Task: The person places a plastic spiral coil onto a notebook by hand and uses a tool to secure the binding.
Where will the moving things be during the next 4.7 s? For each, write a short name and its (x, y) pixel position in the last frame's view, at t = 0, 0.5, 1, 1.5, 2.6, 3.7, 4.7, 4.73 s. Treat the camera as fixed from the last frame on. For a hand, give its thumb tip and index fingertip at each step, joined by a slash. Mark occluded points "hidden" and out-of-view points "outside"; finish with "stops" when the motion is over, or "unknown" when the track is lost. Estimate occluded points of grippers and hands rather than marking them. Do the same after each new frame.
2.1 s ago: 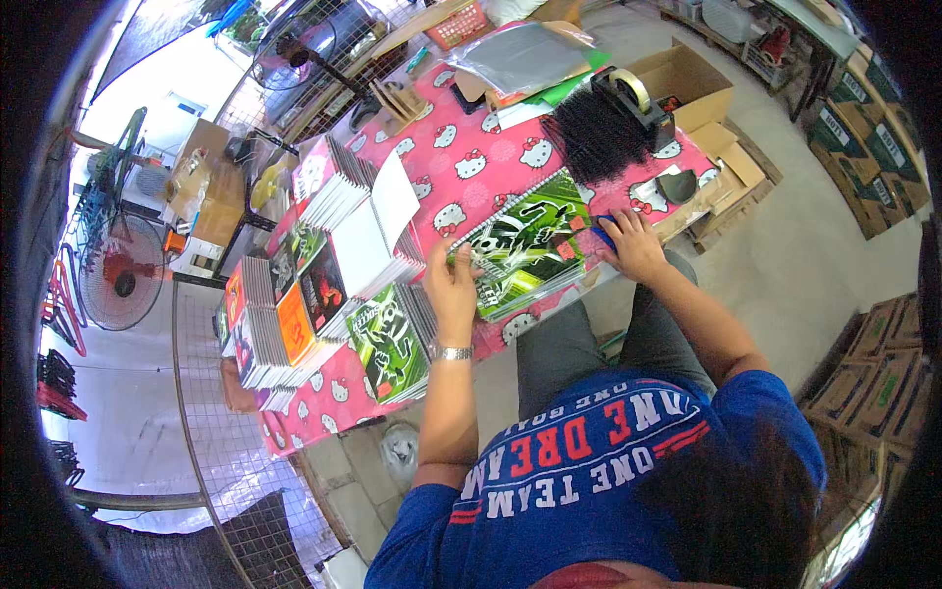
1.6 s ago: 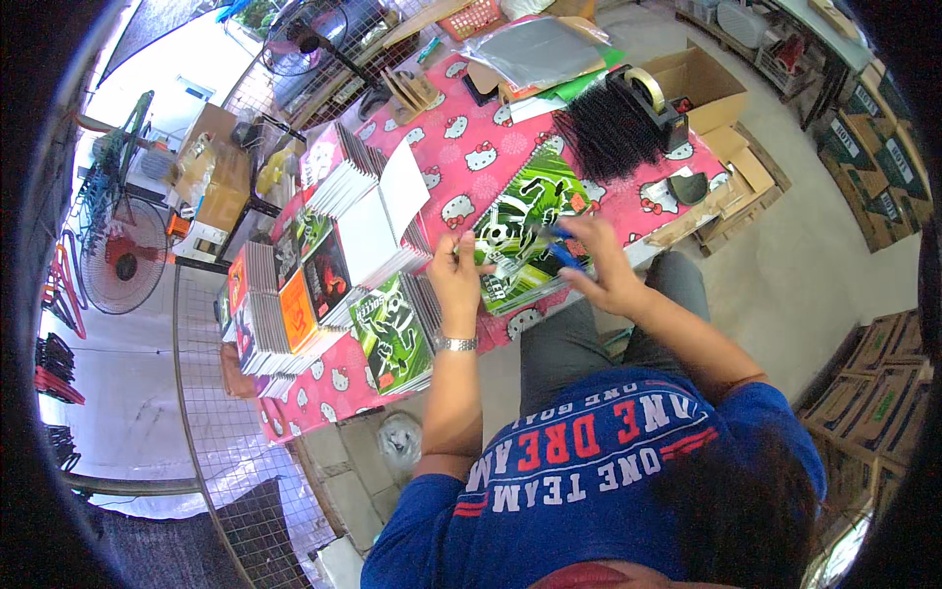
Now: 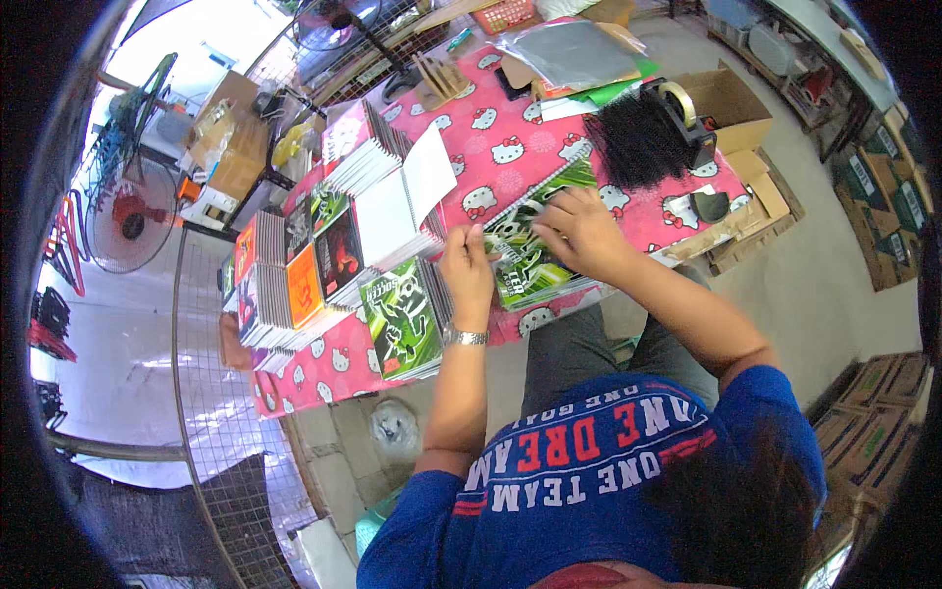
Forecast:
blue-handled pliers: (556, 261) (554, 257) (513, 265) (518, 273) (665, 238) stops
green soccer notebook: (537, 224) (544, 214) (567, 218) (546, 217) (402, 319) stops
green soccer notebook: hidden hidden hidden hidden (549, 248) (547, 255) (518, 244) (517, 245)
left hand: (479, 227)/(480, 234) (486, 232)/(481, 224) (482, 242)/(483, 232) (479, 248)/(476, 246) (466, 249)/(462, 237) (558, 247)/(547, 236) (567, 252)/(569, 231) (566, 254)/(569, 233)
right hand: (544, 245)/(536, 217) (565, 280)/(544, 238) (521, 280)/(512, 234) (519, 275)/(504, 254) (644, 124)/(646, 115) (612, 242)/(592, 227) (588, 249)/(583, 208) (586, 251)/(581, 211)

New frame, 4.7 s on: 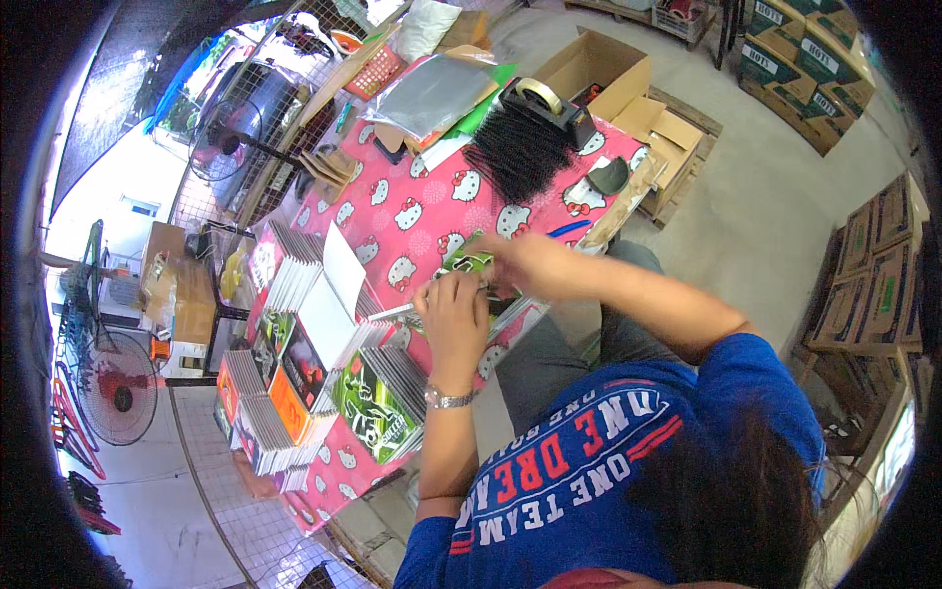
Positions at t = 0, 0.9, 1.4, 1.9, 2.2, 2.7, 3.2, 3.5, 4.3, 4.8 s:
dark green rubber pad: (608, 175) (578, 197) (475, 274) (458, 291) (438, 279) (441, 287) (433, 280) (416, 289) hidden hidden
green soccer notebook: (442, 302) (456, 311) (459, 316) (458, 313) (454, 315) (468, 303) (481, 303) (486, 300) (491, 299) (484, 298)
black plastic spiral coil: hidden (541, 294) (551, 299) (524, 295) (503, 294) (495, 288) (495, 291) (489, 278) hidden hidden
left hand: (480, 295)/(473, 276) (473, 305)/(450, 295) (475, 311)/(451, 304) (479, 312)/(451, 302) (462, 311)/(429, 296) (461, 308)/(432, 298) (426, 313)/(415, 302) stops
right hand: (497, 284)/(477, 251) (593, 224)/(577, 204) (498, 282)/(467, 280) (486, 300)/(462, 293) (456, 283)/(436, 287) (468, 289)/(453, 286) (450, 292)/(426, 294) (440, 291)/(422, 291) (445, 308)/(446, 282) (441, 308)/(429, 282)

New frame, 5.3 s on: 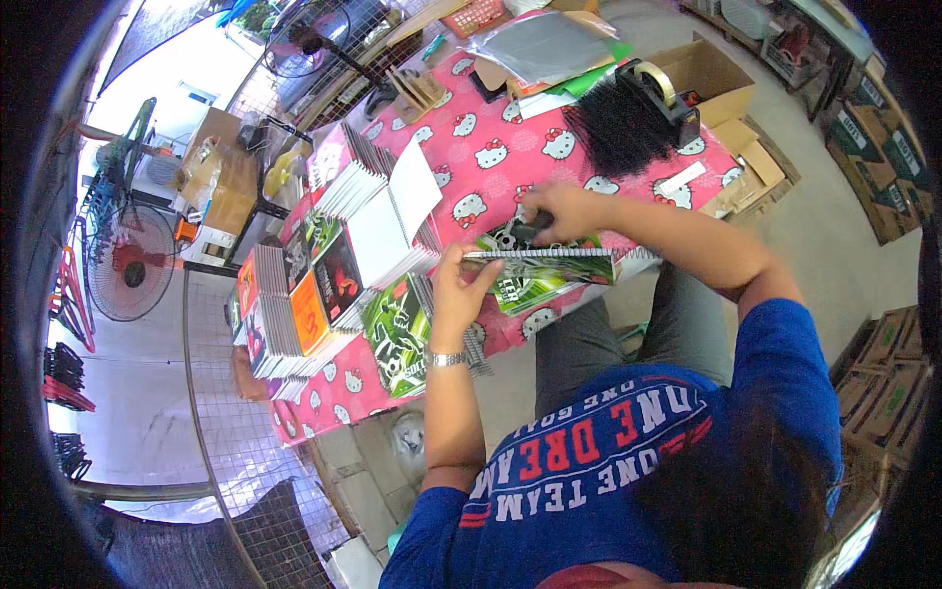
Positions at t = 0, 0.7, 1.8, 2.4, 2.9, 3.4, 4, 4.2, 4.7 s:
blue-handled pliers: hidden hidden (634, 222) (508, 281) (510, 292) (637, 224) stops
dark green rubber pad: (531, 227) (515, 204) (694, 177) stops
green soccer notebook: (545, 265) (544, 266) (529, 230) (519, 224) (482, 233) (407, 341) (404, 342) (398, 337) (398, 337)
green soccer notebook: hidden hidden hidden hidden (530, 250) (530, 250) (530, 250) (530, 250) (551, 250)
black plastic spiral coil: (559, 253) (550, 253) (498, 198) (486, 207) (483, 225) hidden hidden hidden hidden
left hand: (491, 264)/(479, 254) (493, 255)/(479, 241) (479, 251)/(471, 247) (475, 261)/(459, 245) (448, 281)/(439, 267) (417, 288)/(406, 266) (402, 335)/(376, 332) (455, 262)/(436, 233) (562, 218)/(554, 199)
right hand: (541, 242)/(528, 220) (517, 190)/(484, 199) (634, 237)/(637, 213) (525, 297)/(503, 257) (540, 298)/(516, 272) (610, 157)/(616, 144) (612, 125)/(614, 117) (621, 115)/(620, 108) (645, 100)/(638, 87)

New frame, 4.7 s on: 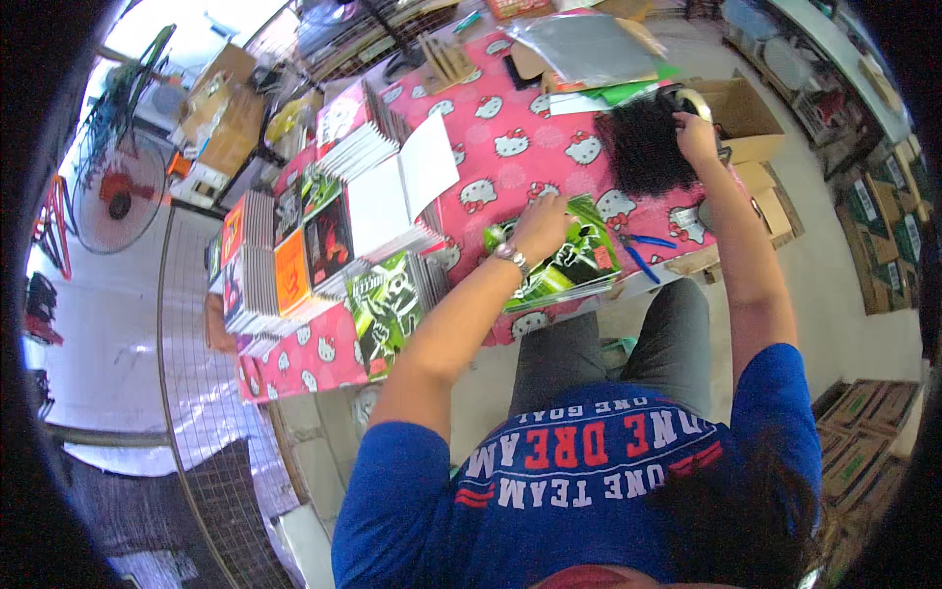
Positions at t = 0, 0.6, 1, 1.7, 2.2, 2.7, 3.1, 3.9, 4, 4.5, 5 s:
dark green rubber pad: (706, 215) (706, 215) (706, 215) (706, 215) (706, 215) (706, 215) (706, 215) (626, 246) (593, 255) (595, 245) (553, 234)
green soccer notebook: (556, 253) (520, 255) (535, 252) (541, 250) (543, 252) (544, 249) (544, 254) stops
black plastic spiral coil: hidden (633, 167) (599, 249) (604, 253) (605, 251) (607, 256) (635, 280) (643, 281) (632, 282) (627, 290) (592, 273)
left hand: (573, 224)/(568, 202) (549, 259)/(560, 241) (559, 255)/(558, 243) (566, 249)/(563, 236) (563, 252)/(565, 242) (574, 247)/(578, 229) (569, 255)/(572, 238) (552, 272)/(538, 250) (552, 273)/(542, 250) (562, 275)/(542, 243) (529, 257)/(515, 235)
right hand: (678, 126)/(673, 112) (628, 177)/(616, 156) (601, 255)/(587, 241) (611, 250)/(590, 237) (609, 241)/(595, 226) (602, 253)/(597, 217) (597, 219)/(594, 205) (648, 237)/(593, 223) (616, 251)/(574, 230) (613, 243)/(560, 218) (570, 248)/(536, 230)

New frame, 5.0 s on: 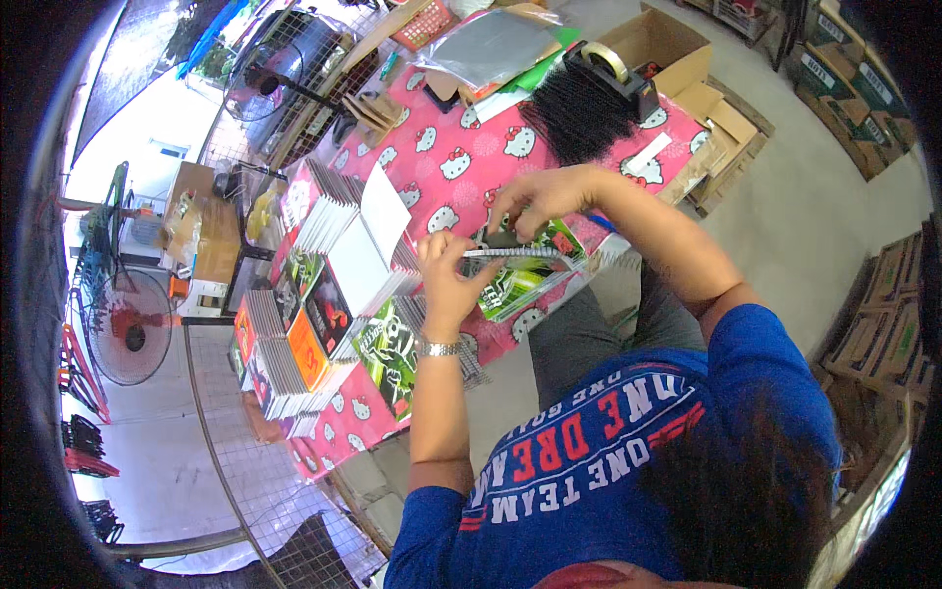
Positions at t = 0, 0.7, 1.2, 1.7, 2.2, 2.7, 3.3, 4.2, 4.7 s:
dark green rubber pad: (502, 236) (549, 235) (537, 244) (541, 220) (530, 186) (518, 210) (503, 218) (598, 131) (673, 149)
green soccer notebook: (500, 259) (518, 264) (522, 267) (520, 257) (531, 246) (529, 250) (528, 254) (522, 225) (502, 222)
black plastic spiral coil: (559, 256) (596, 260) (574, 269) (585, 248) (577, 208) (570, 226) (554, 237) (504, 211) (470, 205)
left hand: (496, 264)/(474, 249) (519, 262)/(495, 249) (513, 267)/(493, 253) (509, 260)/(488, 243) (498, 248)/(465, 237) (491, 246)/(463, 242) (484, 253)/(464, 241) (464, 251)/(452, 240) (456, 259)/(448, 255)
right hand: (527, 242)/(492, 237) (562, 220)/(512, 216) (562, 262)/(548, 251) (519, 235)/(511, 234) (511, 164)/(500, 201) (497, 215)/(491, 218) (496, 242)/(499, 234) (578, 136)/(604, 125) (597, 231)/(598, 203)

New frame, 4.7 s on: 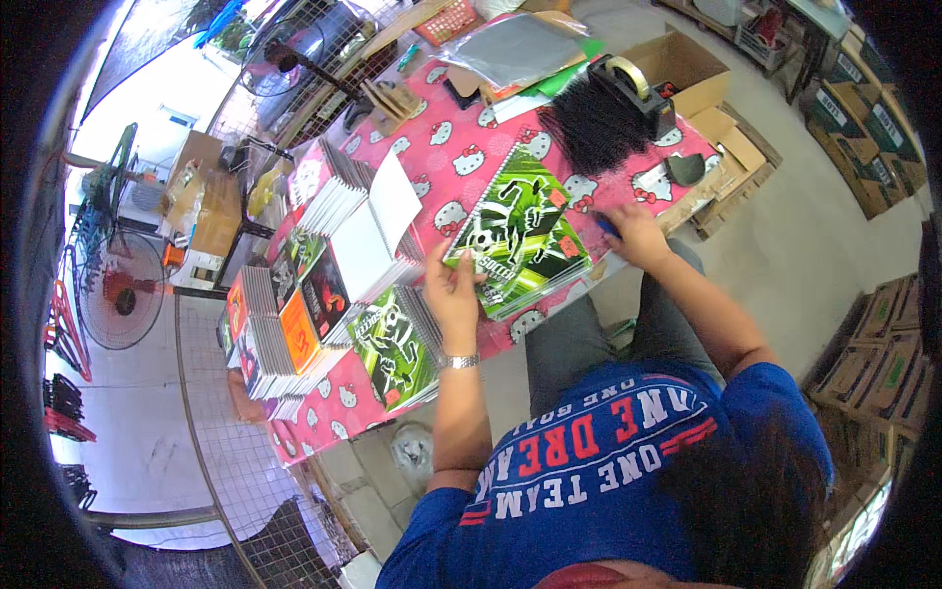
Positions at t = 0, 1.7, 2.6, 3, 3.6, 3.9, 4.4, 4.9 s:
dark green rubber pad: (684, 168) (684, 168) (684, 168) (684, 168) (684, 168) (684, 168) (601, 194) (587, 231)
green soccer notebook: (512, 221) (393, 350) stops
green soccer notebook: (552, 262) (552, 262) (521, 250) (523, 250) (514, 245) (518, 243) (518, 253) (517, 255)
black plastic spiral coil: hidden hidden (569, 226) (568, 231) (569, 223) (585, 239) (608, 263) (596, 274)
left hand: (464, 253)/(456, 248) (368, 395)/(353, 391) (506, 248)/(517, 226) (536, 245)/(519, 235) (547, 233)/(543, 209) (535, 245)/(537, 224) (528, 259)/(517, 241) (530, 268)/(519, 249)
right hand: (603, 239)/(605, 212) (600, 121)/(603, 117) (568, 232)/(552, 217) (562, 234)/(547, 222) (563, 229)/(549, 186) (560, 239)/(544, 198) (607, 207)/(599, 181) (593, 246)/(545, 242)

